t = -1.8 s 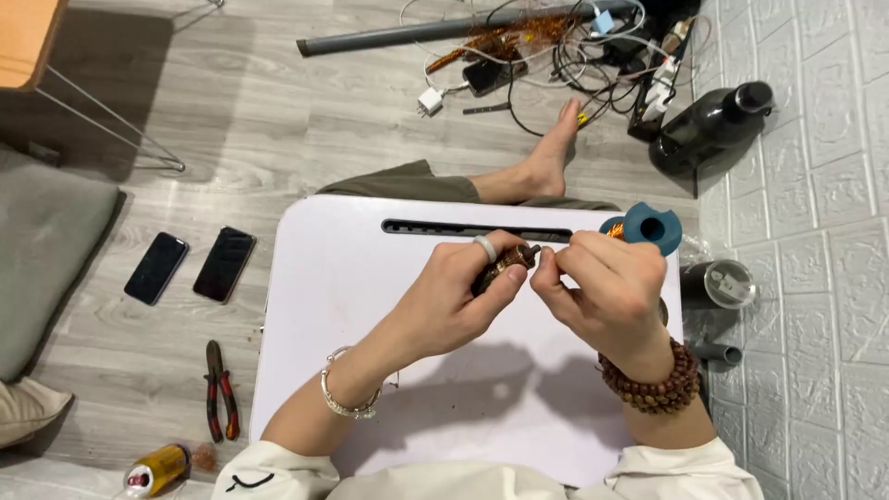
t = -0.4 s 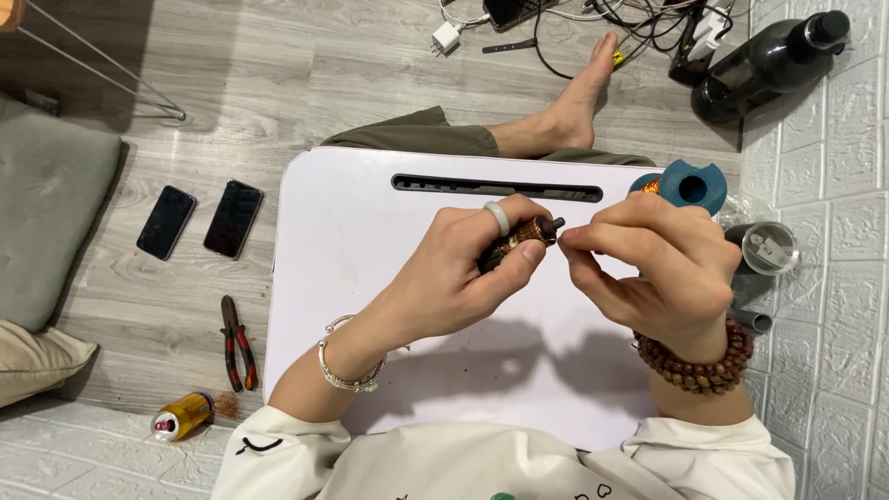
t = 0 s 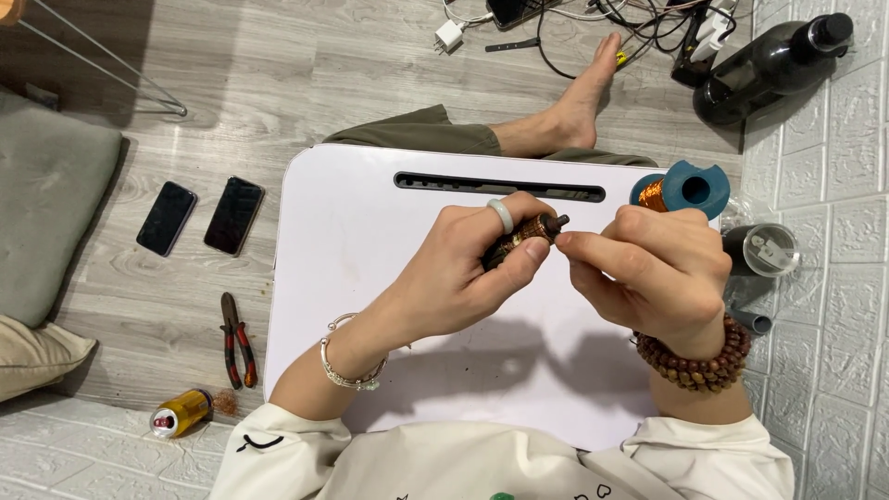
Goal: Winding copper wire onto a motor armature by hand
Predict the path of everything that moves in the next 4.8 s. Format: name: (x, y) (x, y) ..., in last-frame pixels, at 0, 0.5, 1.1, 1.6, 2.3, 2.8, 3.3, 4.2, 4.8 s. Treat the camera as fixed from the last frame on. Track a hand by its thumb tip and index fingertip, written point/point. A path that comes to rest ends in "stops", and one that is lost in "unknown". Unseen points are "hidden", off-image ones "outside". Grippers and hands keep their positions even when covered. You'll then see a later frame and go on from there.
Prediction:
motor armature: (522, 239) (522, 237) (526, 217) (503, 222) (500, 221) (494, 215) stops
left hand: (538, 252)/(555, 234) (541, 247)/(556, 236) (529, 220)/(547, 221) (495, 204)/(529, 208) (499, 198)/(526, 206) (488, 188)/(519, 197) (484, 187)/(516, 188) (486, 199)/(528, 185) (476, 195)/(524, 178)
right hand: (571, 239)/(569, 243) (573, 234)/(565, 245) (559, 223)/(548, 226) (544, 225)/(518, 216) (512, 236)/(505, 232) (511, 234)/(497, 229) (505, 230)/(494, 228) (516, 242)/(492, 204) (511, 243)/(489, 201)

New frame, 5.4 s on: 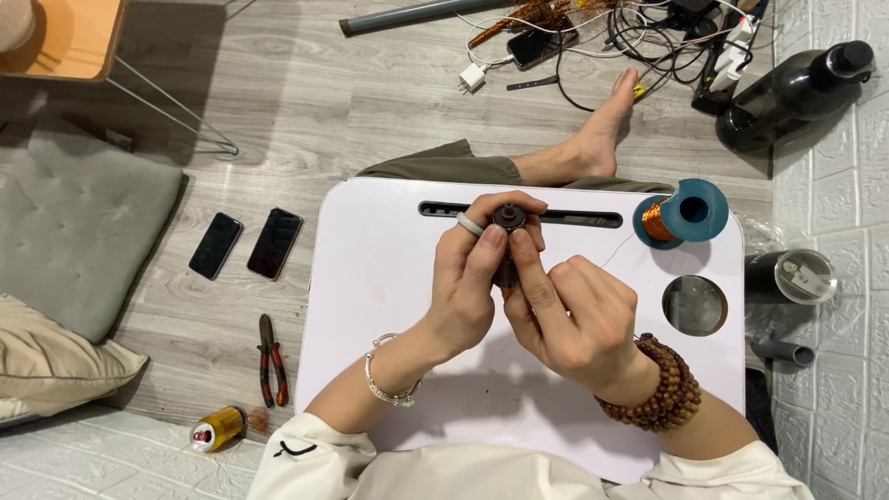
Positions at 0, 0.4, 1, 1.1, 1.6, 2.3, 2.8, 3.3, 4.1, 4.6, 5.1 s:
motor armature: (507, 243) (500, 232) (472, 210) (471, 207) (463, 208) (429, 205) (409, 170) (382, 158) (339, 195) (363, 217) (364, 215)
teal spool of copper wire: (681, 215) (681, 215) (681, 215) (681, 215) (681, 215) (681, 215) (673, 221) (664, 248) (679, 256) stops
left hand: (498, 227)/(544, 210) (492, 209)/(529, 203) (443, 168)/(472, 160) (442, 166)/(471, 159) (435, 168)/(460, 166) (383, 165)/(412, 159) (361, 132)/(389, 128) (320, 122)/(346, 113) (265, 156)/(303, 142) (297, 174)/(340, 156) (306, 175)/(341, 154)
right hand: (527, 271)/(502, 230) (516, 261)/(497, 226) (495, 249)/(488, 239) (494, 249)/(489, 244) (489, 257)/(487, 249) (519, 249)/(512, 213) (662, 218)/(694, 202) (662, 243)/(687, 231) (663, 250)/(678, 215) (477, 251)/(466, 244) (472, 260)/(456, 251)

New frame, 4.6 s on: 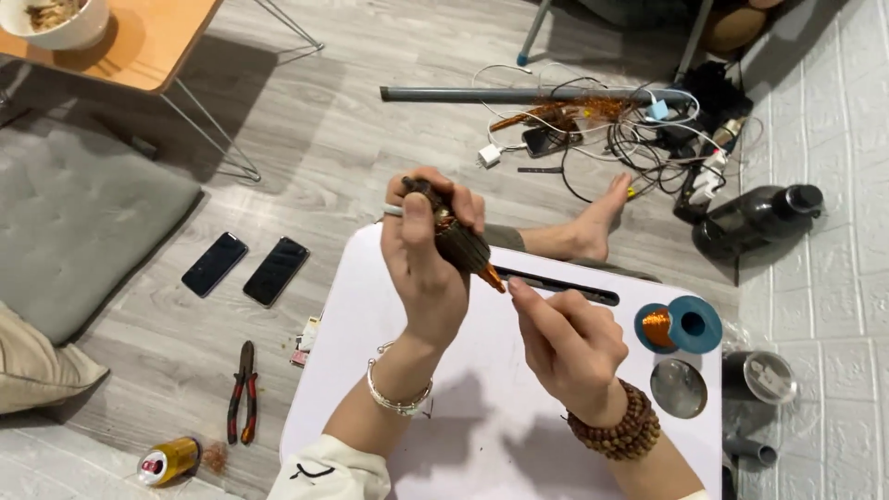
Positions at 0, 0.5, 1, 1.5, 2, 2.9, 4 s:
motor armature: (457, 240) (457, 239) (484, 254) (505, 236) (522, 243) (505, 243) (517, 249)
left hand: (417, 196)/(447, 189) (421, 199)/(447, 189) (443, 204)/(475, 200) (495, 185)/(518, 187) (525, 199)/(542, 211) (488, 189)/(513, 195) (498, 207)/(516, 201)
right hand: (521, 291)/(518, 282) (512, 300)/(503, 289) (507, 297)/(508, 290) (583, 264)/(579, 259) (549, 330)/(537, 321) (551, 281)/(547, 279) (512, 295)/(548, 274)

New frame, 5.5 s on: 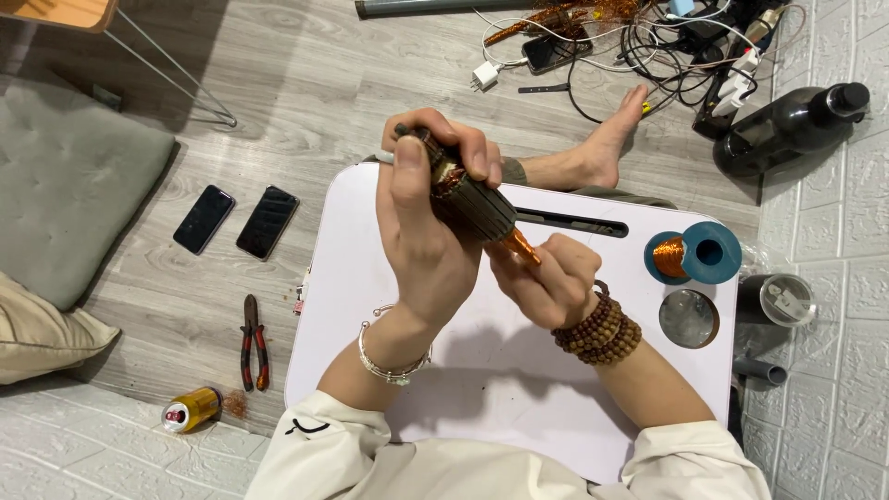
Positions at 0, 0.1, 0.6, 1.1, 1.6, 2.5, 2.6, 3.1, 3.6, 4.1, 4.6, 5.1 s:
motor armature: (468, 199) (473, 198) (498, 199) (499, 193) (416, 165) (424, 165) (429, 168) (508, 218) (494, 191) (547, 205) (561, 211) (572, 198)
left hand: (408, 142)/(448, 137) (415, 138)/(454, 139) (482, 131)/(511, 141) (471, 129)/(501, 130) (361, 105)/(398, 98) (381, 107)/(409, 100) (386, 108)/(414, 100) (474, 150)/(513, 152) (472, 121)/(504, 126) (547, 140)/(580, 146) (566, 147)/(609, 178) (552, 223)/(608, 127)
right hand: (502, 234)/(522, 278) (499, 231)/(500, 244) (559, 221)/(559, 221) (504, 219)/(495, 224) (511, 248)/(500, 234) (506, 243)/(481, 229) (497, 246)/(472, 233) (497, 251)/(513, 268) (592, 224)/(577, 225) (575, 264)/(559, 257) (568, 260)/(553, 243) (585, 243)/(570, 222)

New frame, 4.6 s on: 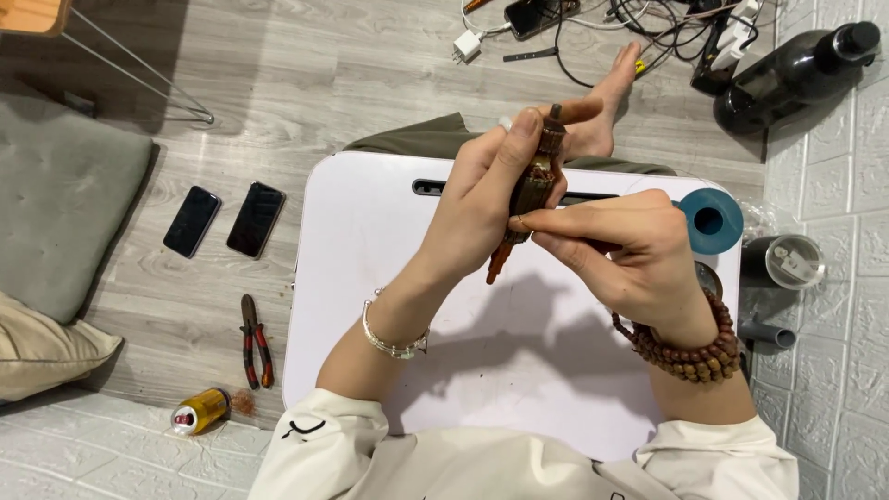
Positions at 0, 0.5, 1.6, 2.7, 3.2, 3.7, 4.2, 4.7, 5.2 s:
motor armature: (531, 192) (543, 176) (565, 188) (558, 208) (540, 216) (540, 221) (545, 232) (549, 236) (548, 239)
left hand: (528, 121)/(581, 151) (524, 205)/(577, 94) (556, 226)/(602, 138) (572, 224)/(597, 178) (554, 235)/(582, 210) (559, 242)/(583, 215) (582, 251)/(593, 223) (565, 254)/(594, 230) (562, 262)/(593, 227)
right hand: (545, 242)/(527, 226) (560, 223)/(542, 202) (615, 174)/(628, 173) (615, 182)/(628, 177) (601, 201)/(605, 204) (602, 204)/(607, 207) (606, 206)/(615, 202) (604, 221)/(614, 215) (607, 225)/(614, 219)

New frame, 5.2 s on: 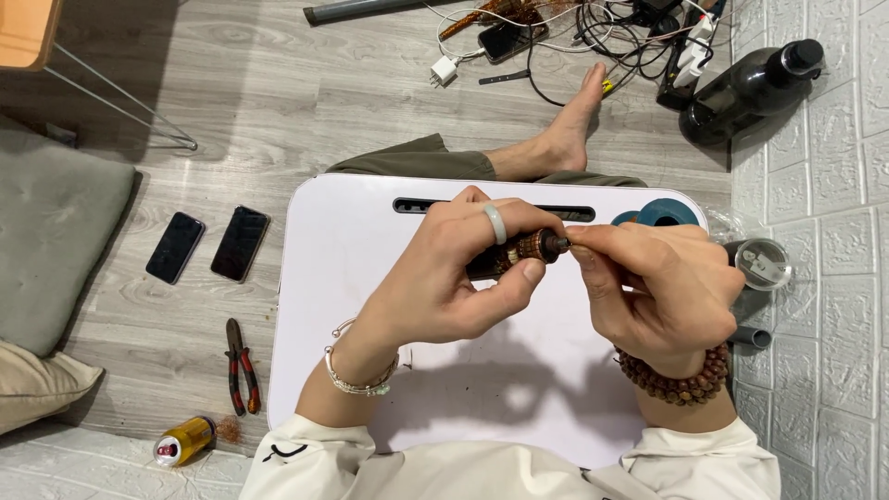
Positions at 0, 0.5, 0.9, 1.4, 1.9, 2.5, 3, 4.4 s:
motor armature: (518, 253) (517, 254) (516, 256) (520, 256) (510, 258) (513, 257) (514, 237) (536, 240)
left hand: (532, 274)/(560, 240) (534, 274)/(560, 244) (550, 280)/(564, 242) (547, 273)/(558, 235) (539, 282)/(560, 254) (537, 279)/(563, 255) (536, 246)/(556, 244) (536, 256)/(588, 224)
right hand: (575, 237)/(580, 231) (575, 234)/(582, 231) (575, 233)/(583, 229) (585, 249)/(580, 225) (570, 276)/(575, 258) (566, 271)/(563, 269) (560, 247)/(557, 251) (604, 170)/(624, 175)

